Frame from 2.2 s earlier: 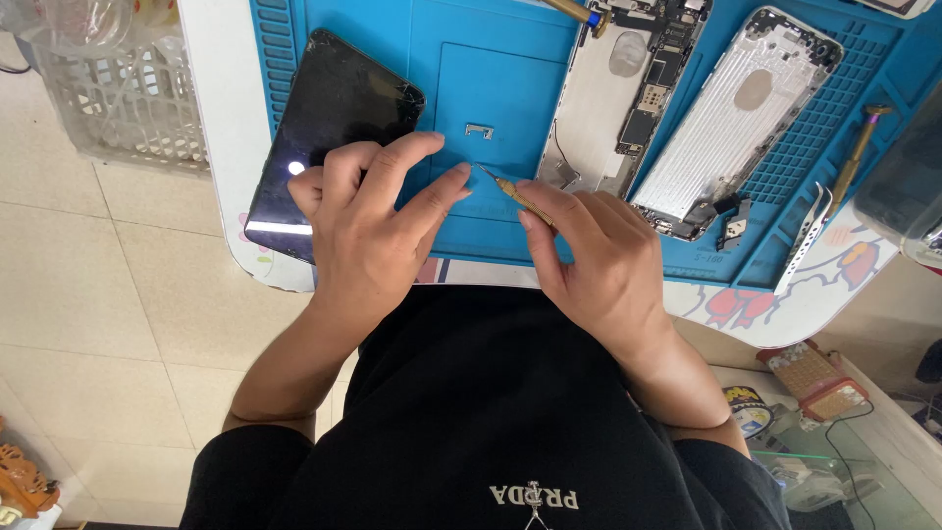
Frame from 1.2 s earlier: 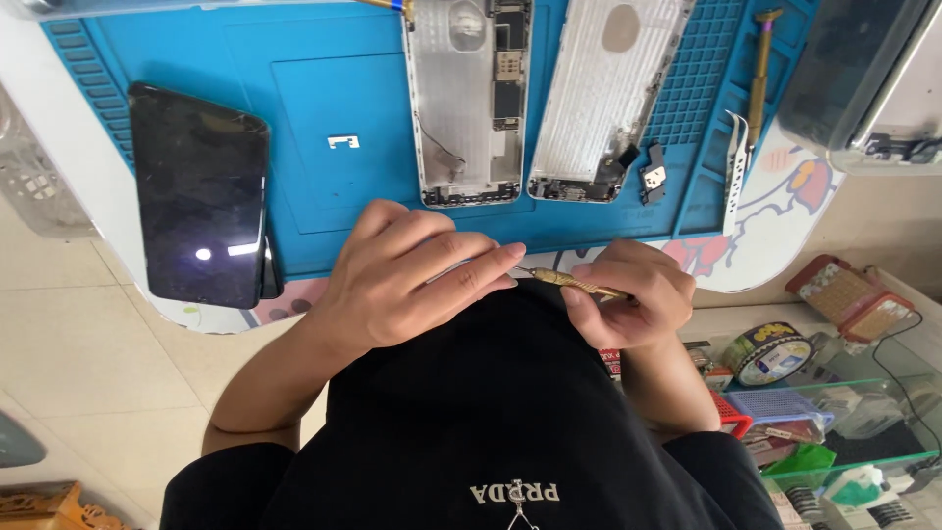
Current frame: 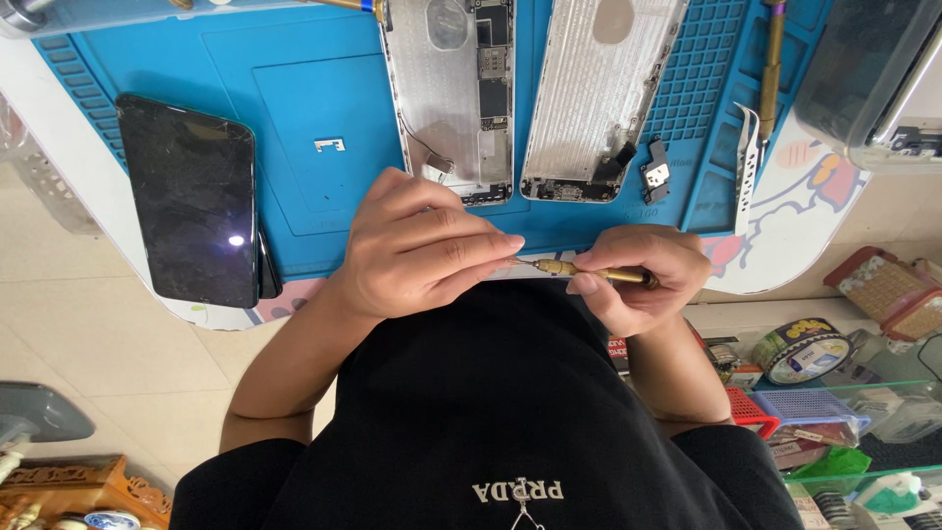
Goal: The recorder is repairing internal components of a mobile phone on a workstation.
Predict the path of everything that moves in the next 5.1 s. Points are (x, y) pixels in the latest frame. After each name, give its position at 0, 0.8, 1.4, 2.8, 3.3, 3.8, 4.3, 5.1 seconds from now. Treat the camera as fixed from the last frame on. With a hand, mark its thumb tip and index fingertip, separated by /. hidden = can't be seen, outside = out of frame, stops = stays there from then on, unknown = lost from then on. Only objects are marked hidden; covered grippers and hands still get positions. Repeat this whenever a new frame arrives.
gold precision screwdriver: (589, 272) (643, 275) (607, 267) (687, 247) (685, 223) (682, 220) (666, 231) (651, 251)
left hand: (515, 263)/(515, 241) (509, 259)/(501, 251) (508, 253)/(500, 246) (500, 223)/(515, 206) (523, 206)/(539, 195) stops
right hand: (582, 266)/(590, 257) (631, 285)/(638, 263) (604, 270)/(592, 250) (695, 251)/(669, 229) (675, 220)/(663, 203) (666, 212)/(654, 201) (642, 224)/(635, 206) (592, 222)/(613, 214)

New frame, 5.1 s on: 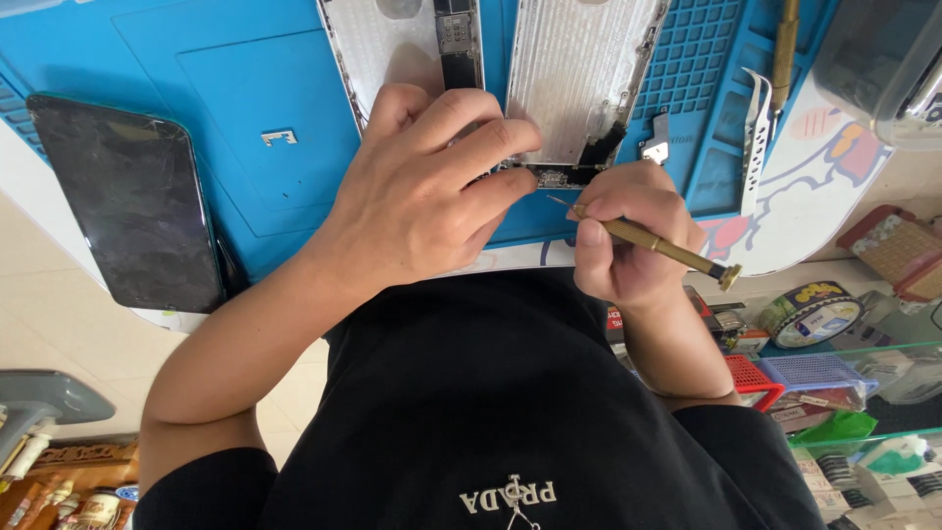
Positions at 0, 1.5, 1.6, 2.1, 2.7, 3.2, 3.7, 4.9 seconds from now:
gold precision screwdriver: (648, 241) (601, 256) (598, 255) (582, 235) (582, 272) (583, 279) (591, 274) (455, 289)
left hand: (506, 194)/(515, 188) (507, 202)/(511, 191) (505, 201)/(510, 195) (510, 207)/(512, 203) (517, 216)/(517, 215) (521, 226)/(518, 226) (517, 230)/(513, 229) (170, 305)/(178, 283)
right hand: (582, 211)/(605, 201) (538, 213)/(567, 207) (535, 214)/(561, 209) (553, 223)/(621, 239) (580, 295)/(568, 264) (576, 289)/(601, 287) (568, 276)/(590, 260) (445, 286)/(441, 275)

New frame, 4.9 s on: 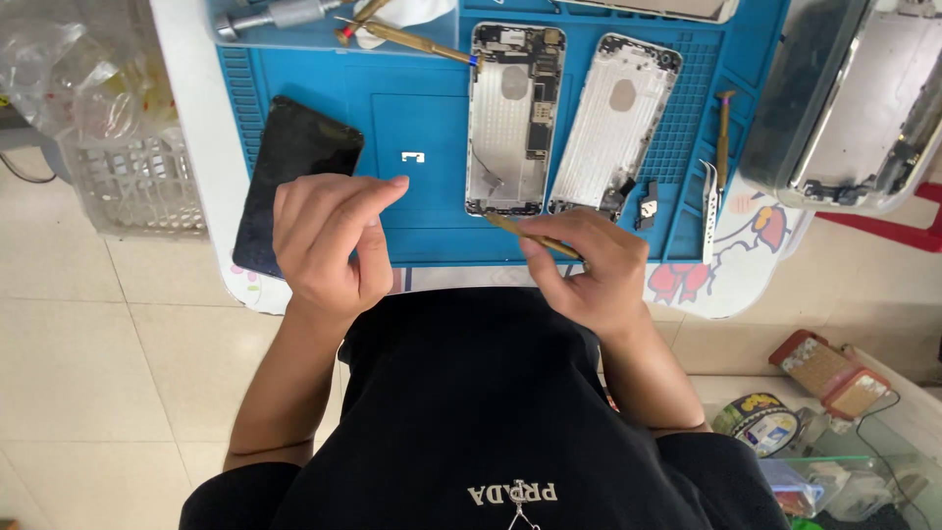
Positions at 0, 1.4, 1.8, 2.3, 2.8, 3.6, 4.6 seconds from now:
gold precision screwdriver: (536, 237) (582, 242) (579, 240) (583, 236) (581, 236) (582, 235) (670, 229)
left hand: (373, 203)/(398, 181) (517, 228)/(515, 186) (520, 234)/(515, 207) (516, 230)/(507, 202) (516, 231)/(513, 198) (516, 232)/(513, 201) (573, 234)/(577, 191)
right hand: (527, 238)/(530, 224) (583, 234)/(592, 230) (580, 234)/(589, 230) (582, 228)/(591, 225) (579, 229)/(591, 226) (581, 225)/(589, 223) (677, 225)/(670, 222)

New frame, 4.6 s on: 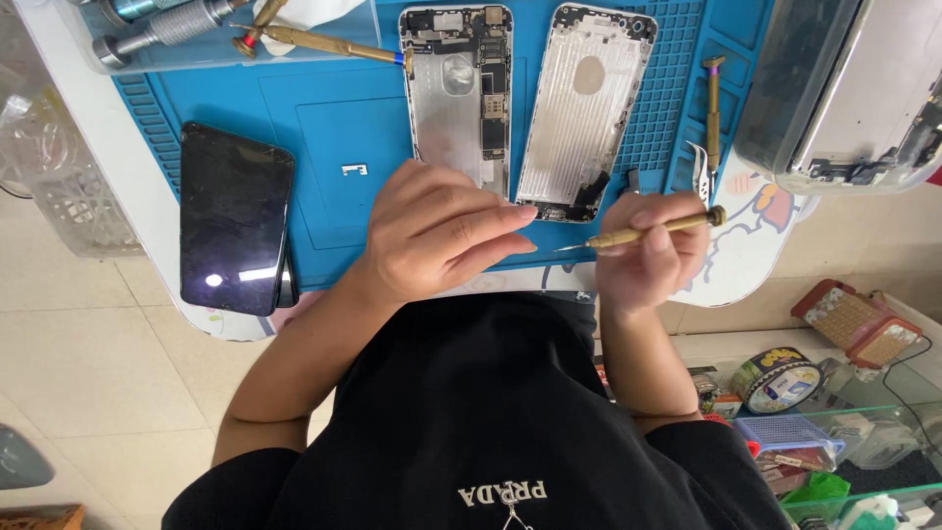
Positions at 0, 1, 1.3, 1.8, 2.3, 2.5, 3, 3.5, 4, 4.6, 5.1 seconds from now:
gold precision screwdriver: (648, 231) (611, 235) (609, 233) (615, 235) (615, 235) (615, 234) (613, 232) (611, 230) (655, 240) (605, 234) (605, 233)
left hand: (534, 251)/(528, 210) (526, 245)/(519, 232) (529, 247)/(518, 229) (531, 255)/(522, 223) (530, 240)/(522, 217) (530, 244)/(525, 220) (530, 241)/(525, 220) (530, 241)/(525, 218) (497, 214)/(526, 204) (494, 210)/(519, 192) (495, 213)/(516, 193)
right hand: (655, 228)/(649, 223) (610, 231)/(611, 219) (609, 232)/(609, 218) (621, 230)/(616, 220) (619, 235)/(600, 225) (619, 230)/(601, 221) (615, 227)/(600, 218) (612, 224)/(597, 216) (620, 232)/(637, 220) (559, 209)/(571, 206) (555, 208)/(573, 205)

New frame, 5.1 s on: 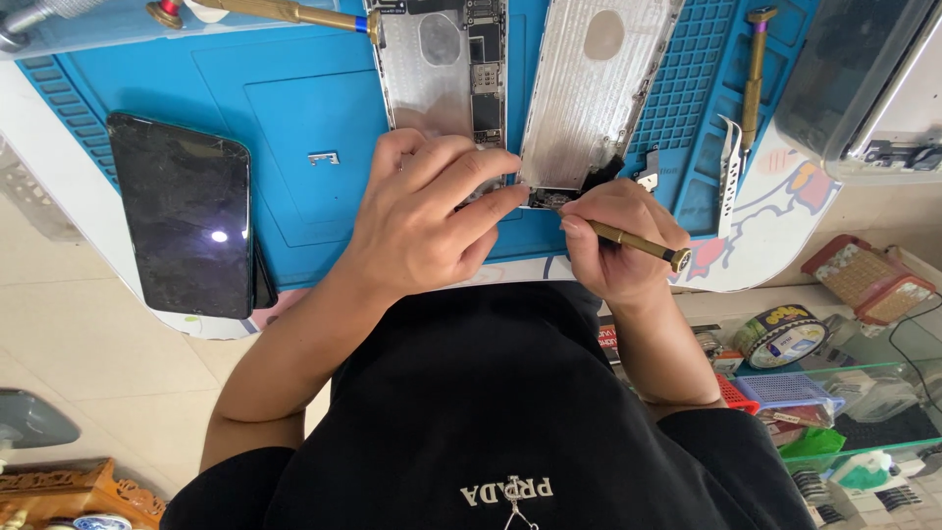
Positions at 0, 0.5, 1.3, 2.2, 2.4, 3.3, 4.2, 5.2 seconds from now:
gold precision screwdriver: (621, 237) (622, 238) (623, 232) (617, 228) (614, 230) (561, 289) hidden (550, 264)
left hand: (492, 215)/(517, 192) (493, 212)/(519, 195) (495, 213)/(515, 196) (495, 215)/(513, 196) (495, 213)/(512, 197) (575, 289)/(584, 258) (534, 296)/(558, 250) (483, 269)/(524, 251)
right hand: (563, 206)/(584, 203) (563, 209)/(586, 207) (565, 211)/(582, 203) (559, 209)/(577, 202) (556, 208)/(577, 204) (535, 250)/(558, 222) (579, 312)/(578, 297) (566, 290)/(576, 298)

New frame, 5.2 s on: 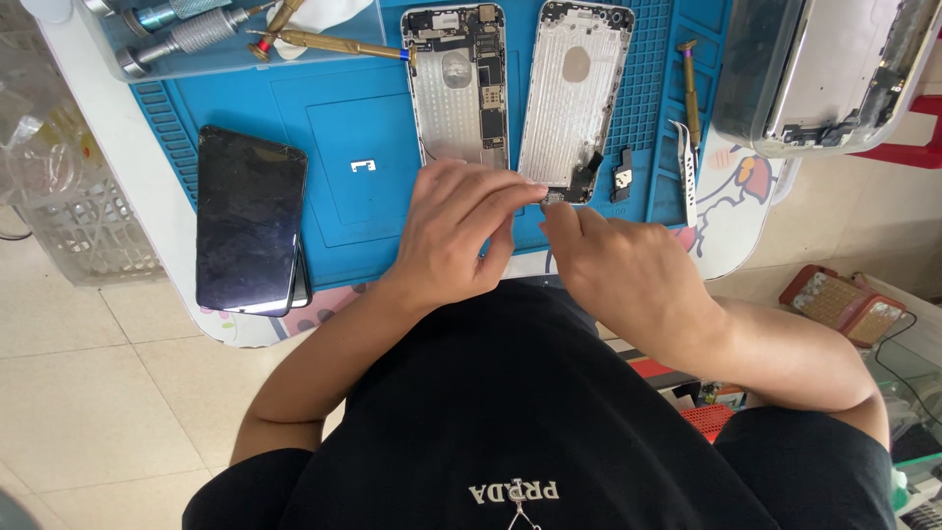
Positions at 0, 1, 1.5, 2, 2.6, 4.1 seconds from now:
gold precision screwdriver: (556, 215) (560, 200) (699, 211) (649, 196) (682, 164) (698, 125)
left hand: (503, 221)/(537, 191) (511, 206)/(538, 179) (524, 212)/(549, 194) (547, 237)/(561, 223) (382, 171)/(376, 160) (539, 200)/(579, 155)
right hand: (571, 237)/(580, 240) (579, 222)/(572, 209) (679, 201)/(690, 172) (661, 199)/(655, 180) (695, 189)/(701, 167) (694, 165)/(672, 145)

